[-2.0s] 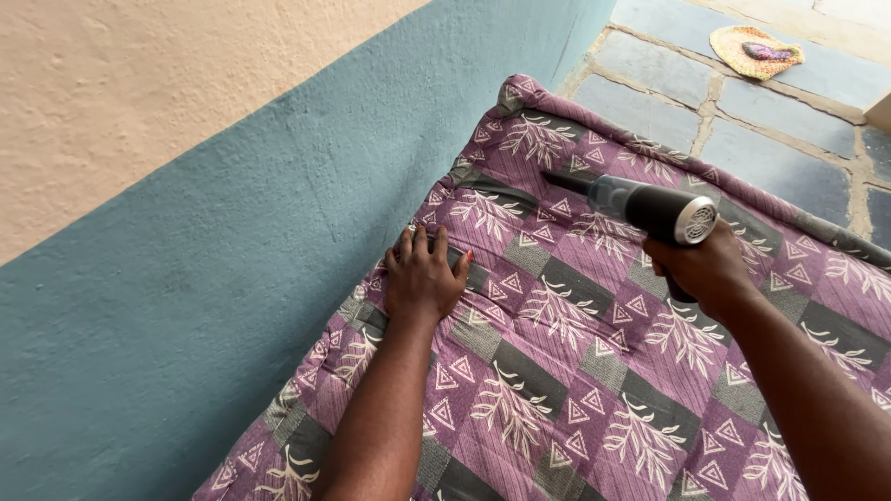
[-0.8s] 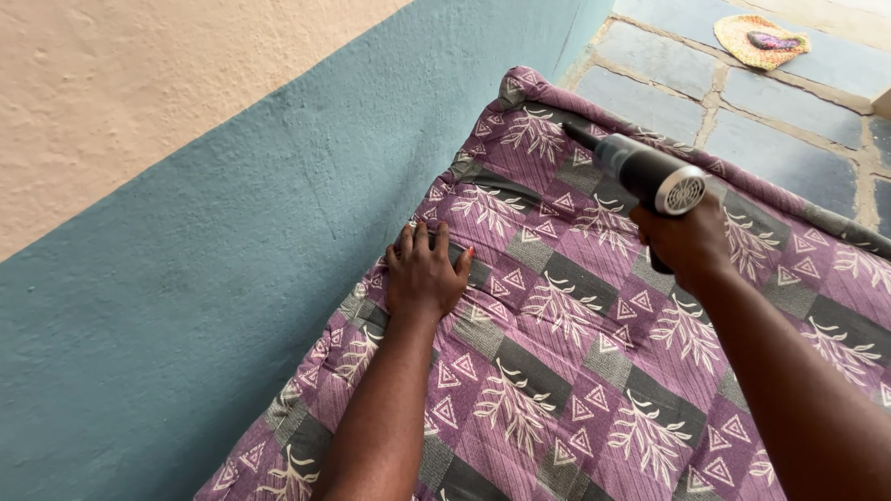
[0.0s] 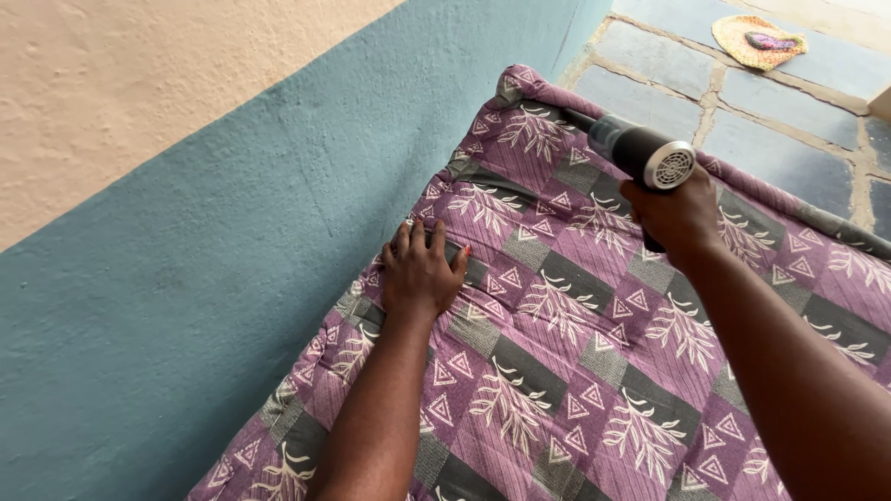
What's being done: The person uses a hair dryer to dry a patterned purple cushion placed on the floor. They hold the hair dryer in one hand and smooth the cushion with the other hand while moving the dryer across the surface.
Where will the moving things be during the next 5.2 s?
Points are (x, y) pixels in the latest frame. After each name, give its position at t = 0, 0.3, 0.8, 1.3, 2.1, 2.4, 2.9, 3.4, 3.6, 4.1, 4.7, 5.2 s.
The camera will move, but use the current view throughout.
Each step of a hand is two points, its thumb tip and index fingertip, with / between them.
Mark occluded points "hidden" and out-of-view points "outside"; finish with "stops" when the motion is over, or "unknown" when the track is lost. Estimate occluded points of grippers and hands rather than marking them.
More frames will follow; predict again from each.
black and silver handheld dryer: (638, 152) (630, 176) (612, 232) (637, 147) (618, 196) (599, 146) (559, 210) (584, 142) (540, 183) (662, 253) (609, 308) (677, 325)
left hand: (464, 248)/(436, 220) (464, 248)/(435, 221) (464, 248)/(436, 220) (465, 247)/(438, 219) (465, 248)/(437, 219) (465, 247)/(439, 218) (465, 246)/(437, 217) (465, 245)/(438, 217) (465, 246)/(436, 217) (454, 249)/(428, 221) (372, 384)/(321, 364) (609, 328)/(561, 297)
right hand: (623, 195)/(646, 163) (618, 217)/(639, 171) (610, 268)/(624, 208) (620, 191)/(639, 160) (605, 229)/(627, 178) (589, 186)/(611, 150) (561, 245)/(564, 185) (575, 188)/(595, 139) (544, 224)/(551, 168) (639, 288)/(655, 264) (604, 349)/(629, 306) (649, 351)/(676, 329)

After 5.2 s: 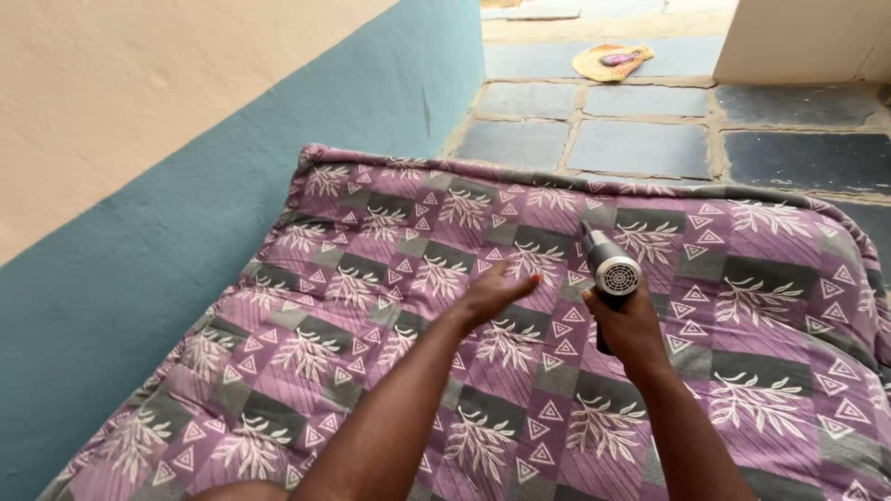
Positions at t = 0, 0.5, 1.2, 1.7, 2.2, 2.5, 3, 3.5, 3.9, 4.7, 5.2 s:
black and silver handheld dryer: (610, 266) (614, 246) (480, 185) (446, 208) (440, 202) (440, 216) (428, 218) (446, 214) (469, 226) (436, 231) (445, 236)
left hand: (539, 280)/(505, 259) (634, 278)/(601, 226) (507, 210)/(451, 159) (473, 228)/(430, 186) (460, 232)/(420, 183) (462, 239)/(424, 193) (452, 239)/(407, 196) (472, 239)/(426, 193) (488, 245)/(448, 195) (457, 252)/(416, 207) (461, 260)/(422, 211)
right hand: (585, 296)/(612, 270) (605, 317)/(635, 256) (586, 281)/(615, 243) (614, 286)/(641, 252) (612, 289)/(640, 254) (611, 289)/(639, 254) (610, 289)/(638, 255) stops

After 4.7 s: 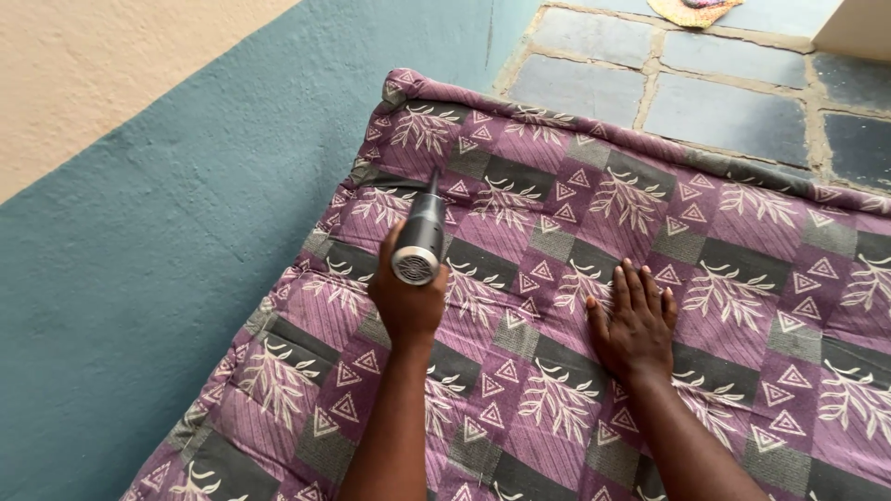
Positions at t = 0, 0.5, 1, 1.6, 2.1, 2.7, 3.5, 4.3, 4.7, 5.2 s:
black and silver handheld dryer: (420, 242) (429, 247) (432, 240) (441, 235) (434, 224) (437, 217) (456, 167) (473, 140) (471, 135) (493, 141)
left hand: (440, 262)/(400, 220) (444, 269)/(406, 224) (450, 263)/(414, 214) (459, 258)/(425, 206) (453, 247)/(418, 198) (458, 241)/(422, 191) (471, 193)/(436, 143) (491, 167)/(458, 126) (496, 166)/(464, 129) (515, 170)/(489, 146)

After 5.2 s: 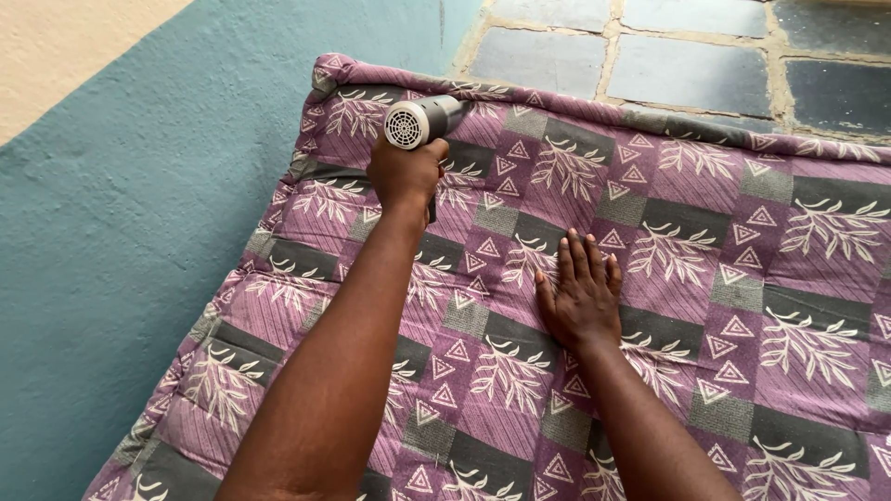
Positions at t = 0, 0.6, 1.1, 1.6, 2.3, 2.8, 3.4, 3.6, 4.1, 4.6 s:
black and silver handheld dryer: (422, 122) (446, 119) (446, 123) (470, 115) (475, 124) (465, 117) (443, 111) (442, 107) (393, 92) (394, 101)
left hand: (446, 150)/(419, 128) (468, 149)/(443, 124) (467, 157)/(443, 125) (491, 152)/(459, 114) (487, 158)/(464, 120) (479, 151)/(450, 106) (455, 146)/(428, 102) (456, 144)/(428, 93) (408, 131)/(387, 85) (410, 138)/(390, 93)

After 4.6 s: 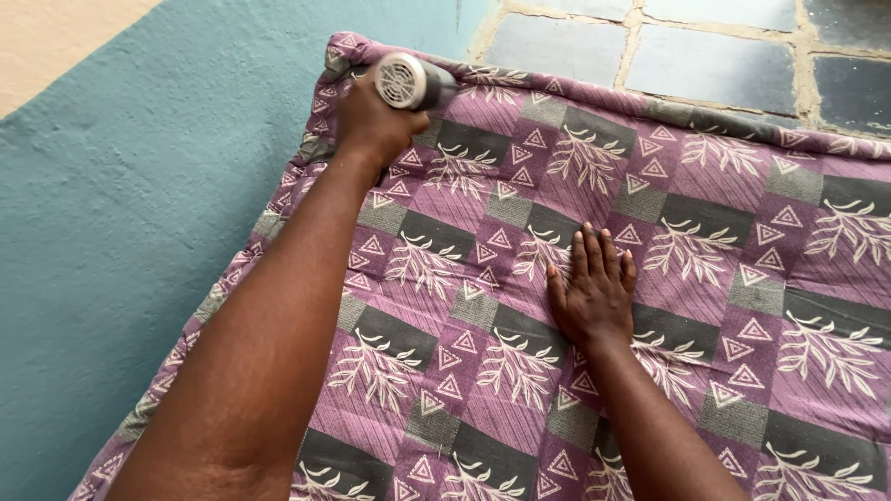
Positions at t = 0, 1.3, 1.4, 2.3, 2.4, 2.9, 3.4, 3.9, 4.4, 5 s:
black and silver handheld dryer: (412, 84) (429, 120) (430, 126) (400, 134) (390, 128) (375, 133) (421, 148) (435, 141) (441, 143) (418, 143)
left hand: (427, 123)/(408, 75) (443, 158)/(428, 103) (438, 160)/(428, 108) (409, 169)/(398, 112) (404, 166)/(390, 106) (390, 167)/(375, 108) (442, 174)/(412, 137) (457, 161)/(449, 153) (467, 162)/(447, 152) (445, 173)/(419, 145)

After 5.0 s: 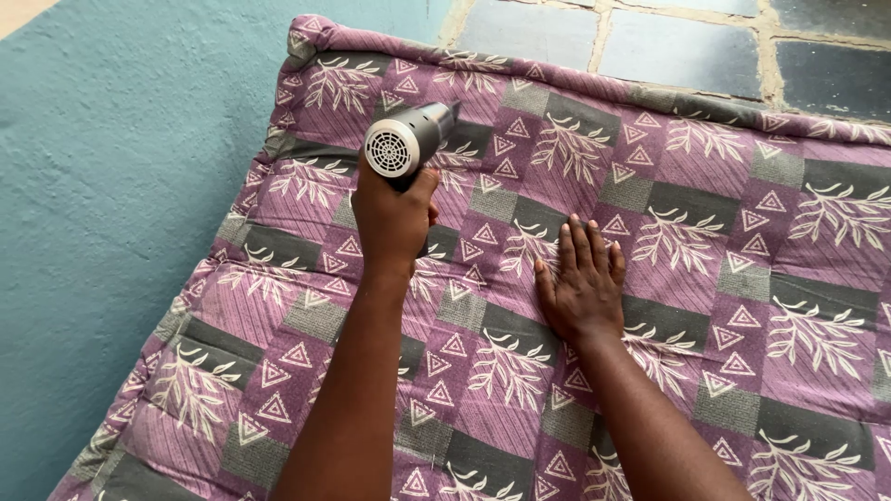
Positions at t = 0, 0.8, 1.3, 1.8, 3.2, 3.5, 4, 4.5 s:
black and silver handheld dryer: (406, 141) (399, 141) (396, 150) (412, 150) (433, 162) (395, 156) (355, 154) (346, 156)
left hand: (436, 172)/(407, 142) (427, 168)/(383, 137) (415, 180)/(388, 150) (430, 184)/(412, 156) (443, 195)/(410, 159) (414, 183)/(371, 134) (375, 180)/(331, 136) (366, 181)/(321, 135)

